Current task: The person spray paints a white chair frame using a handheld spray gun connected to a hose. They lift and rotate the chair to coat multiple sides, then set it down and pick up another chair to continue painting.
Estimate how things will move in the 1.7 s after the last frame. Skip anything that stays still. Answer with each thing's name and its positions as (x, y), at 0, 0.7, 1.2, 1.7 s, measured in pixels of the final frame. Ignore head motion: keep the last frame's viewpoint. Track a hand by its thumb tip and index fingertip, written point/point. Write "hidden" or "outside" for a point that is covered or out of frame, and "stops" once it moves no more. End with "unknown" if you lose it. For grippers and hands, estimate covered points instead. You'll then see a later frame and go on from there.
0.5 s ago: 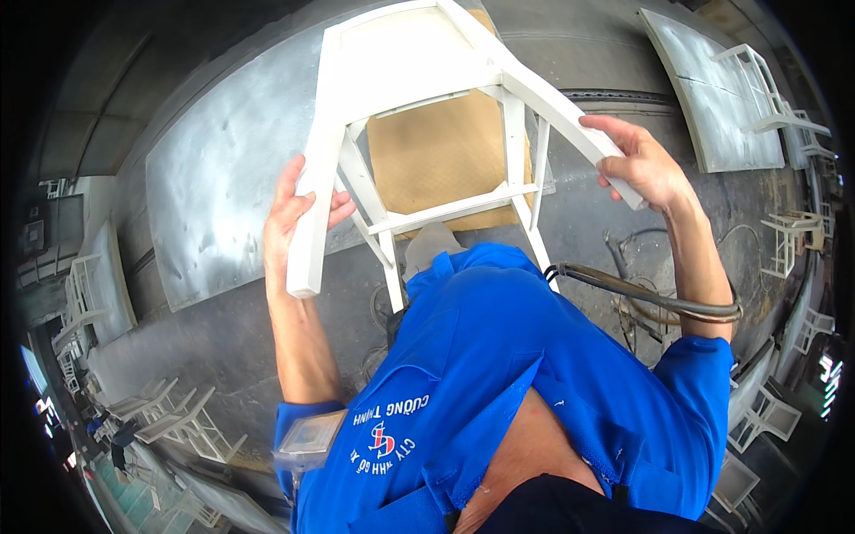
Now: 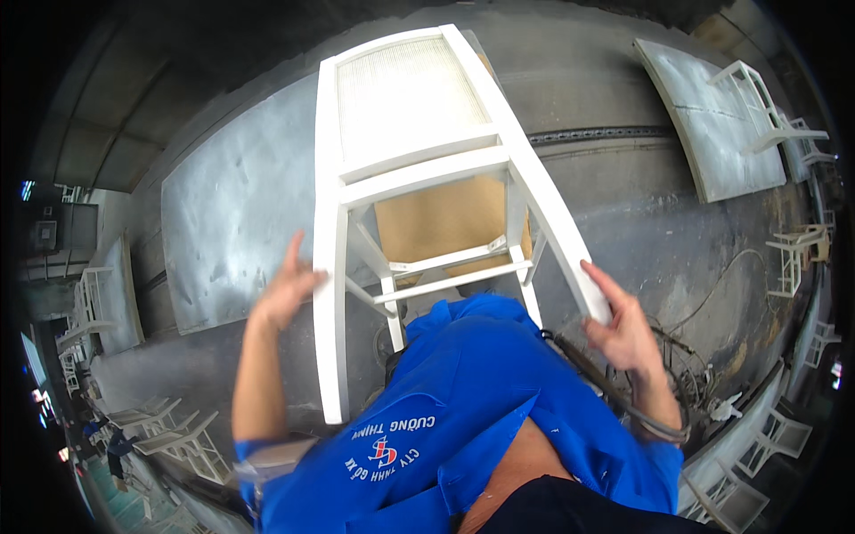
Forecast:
white chair with woven backrest: (421, 154) (430, 157) (288, 132) (215, 175)
spray gun with hose: (635, 411) (638, 459) (596, 393) (450, 322)
left hand: (321, 273)/(300, 234) (319, 105)/(331, 116) (112, 110)/(136, 105) (78, 210)/(88, 193)
right hand: (589, 324)/(584, 267) (584, 354)/(596, 293) (507, 313)/(507, 273) (383, 257)/(389, 234)

